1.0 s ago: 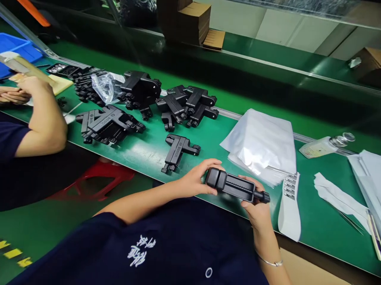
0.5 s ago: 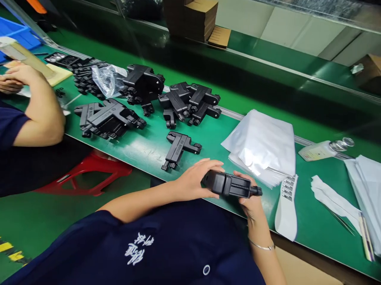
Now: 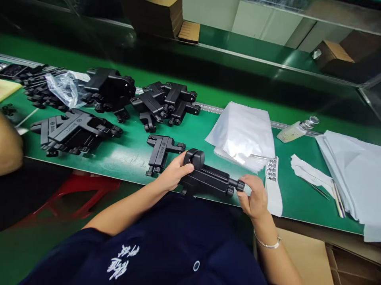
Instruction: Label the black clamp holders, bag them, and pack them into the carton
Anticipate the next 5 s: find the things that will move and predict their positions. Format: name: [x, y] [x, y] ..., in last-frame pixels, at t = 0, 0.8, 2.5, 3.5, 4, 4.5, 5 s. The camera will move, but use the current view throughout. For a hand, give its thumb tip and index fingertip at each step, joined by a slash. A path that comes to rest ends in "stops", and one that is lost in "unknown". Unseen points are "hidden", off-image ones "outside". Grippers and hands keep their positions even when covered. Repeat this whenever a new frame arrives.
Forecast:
black clamp holder: [208, 177] [205, 178] [207, 167] [218, 181] [222, 177] [212, 175] [202, 176]
left hand: [195, 164]/[198, 157] [201, 187]/[196, 164] [187, 147]/[194, 151] [213, 159]/[216, 155] [198, 189]/[205, 156] unknown
right hand: [239, 192]/[240, 176] [240, 177]/[231, 174] [231, 174]/[227, 168] unknown

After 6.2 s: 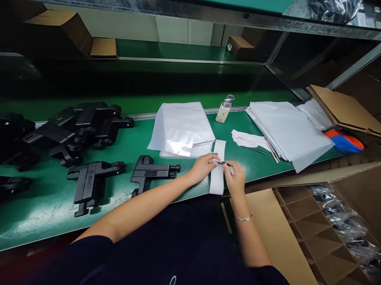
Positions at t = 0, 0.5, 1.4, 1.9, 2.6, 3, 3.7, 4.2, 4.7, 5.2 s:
black clamp holder: [152, 172] [152, 172] [159, 180] [160, 180] [159, 180] [163, 180] [160, 181] [195, 162] [204, 158] [202, 166]
white label backing strip: [218, 168] [213, 172] [228, 154] stops
small barcode label: [220, 162] [200, 168] [159, 179] [160, 180] [157, 180] [157, 180] [158, 183] [198, 163] [209, 160] [205, 168]
clear plastic bag: [182, 127] [182, 127] [182, 127] [182, 127] [182, 127] [182, 127] [183, 127] [184, 128] [168, 147] [169, 149]
left hand: [217, 164]/[219, 162] [192, 173]/[195, 157] [146, 180]/[147, 164] [146, 181]/[147, 164] [146, 189]/[153, 176] [146, 193]/[157, 185] [154, 150]/[160, 149] [162, 146]/[168, 149] [168, 181]/[176, 164] [184, 175]/[189, 164]
right hand: [224, 165]/[223, 164] [212, 179]/[221, 163] [161, 174]/[164, 180] [161, 174]/[164, 181] [159, 175]/[162, 181] [172, 182]/[169, 166] [171, 184]/[163, 174] [205, 172]/[201, 162] [214, 169]/[213, 159] [216, 174]/[210, 164]

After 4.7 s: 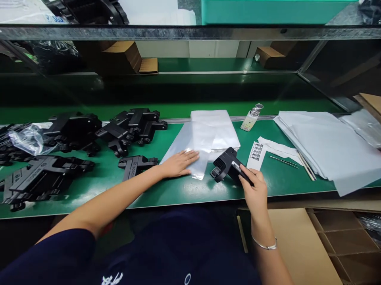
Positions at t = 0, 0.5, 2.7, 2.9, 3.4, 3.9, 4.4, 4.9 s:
black clamp holder: [229, 165] [228, 171] [225, 213] [213, 184] [217, 176] [201, 189] [187, 179] [312, 229]
small barcode label: [236, 166] [234, 173] hidden [217, 184] hidden hidden hidden hidden
clear plastic bag: [193, 150] [194, 152] [190, 166] [184, 167] [193, 163] [209, 197] [196, 177] [321, 231]
left hand: [194, 181]/[201, 166] [209, 178]/[214, 169] [192, 177]/[193, 181] [194, 178]/[199, 175] [208, 181]/[217, 177] [221, 207]/[238, 199] [188, 184]/[189, 161] unknown
right hand: [240, 176]/[240, 166] [243, 182]/[239, 170] [229, 202]/[219, 196] [225, 197]/[221, 189] [220, 190]/[218, 180] unknown

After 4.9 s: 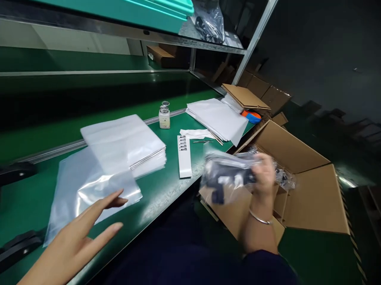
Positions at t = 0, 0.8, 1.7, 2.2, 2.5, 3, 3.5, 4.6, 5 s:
black clamp holder: [227, 176] [250, 161] hidden hidden [236, 164] stops
black clamp holder: [15, 249] [15, 249] outside [112, 213] [123, 208] [132, 197] [113, 219] [84, 237] [105, 216]
clear plastic bag: [229, 174] [252, 163] hidden hidden [236, 164] stops
right hand: [247, 167]/[247, 161] [259, 155]/[261, 159] unknown

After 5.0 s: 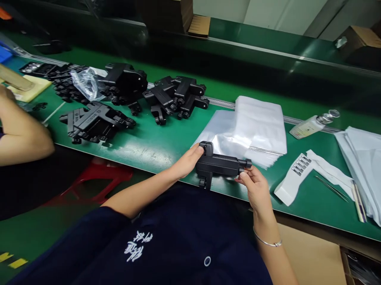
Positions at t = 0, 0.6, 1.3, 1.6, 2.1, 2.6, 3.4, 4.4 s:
black clamp holder: [219, 165] [227, 164] [221, 160] [222, 172] [227, 168] [217, 167] [196, 158] [194, 153]
white label backing strip: [293, 179] [293, 179] [293, 179] [293, 179] [293, 179] [293, 179] [293, 179] [273, 184]
left hand: [203, 145]/[209, 147] [216, 156]/[214, 148] [203, 143]/[210, 136] [215, 155]/[218, 141] [200, 177]/[210, 143] [201, 148]/[211, 159] [200, 145]/[197, 137] [300, 179]/[297, 173]
right hand: [240, 171]/[239, 168] [247, 168]/[242, 174] [236, 164]/[233, 156] unknown

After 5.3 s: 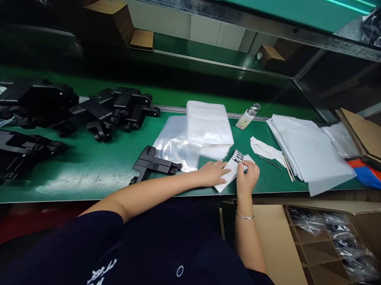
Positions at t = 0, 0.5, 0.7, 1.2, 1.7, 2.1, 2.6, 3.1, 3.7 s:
black clamp holder: [154, 165] [154, 165] [157, 167] [167, 171] [167, 172] [168, 172] [169, 171] [169, 172] [202, 157]
small barcode label: [239, 161] [229, 166] [191, 169] [166, 170] [165, 170] [165, 170] [166, 170] [167, 172] hidden
left hand: [226, 181]/[232, 170] [189, 162]/[197, 154] [147, 155]/[157, 148] [154, 162]/[160, 153] unknown
right hand: [242, 164]/[240, 165] [234, 166]/[232, 169] [196, 166]/[196, 171] [168, 164]/[170, 171] [168, 164]/[170, 170] [167, 164]/[170, 170] [174, 168]/[173, 158] [174, 173]/[170, 159] [208, 165]/[205, 155]

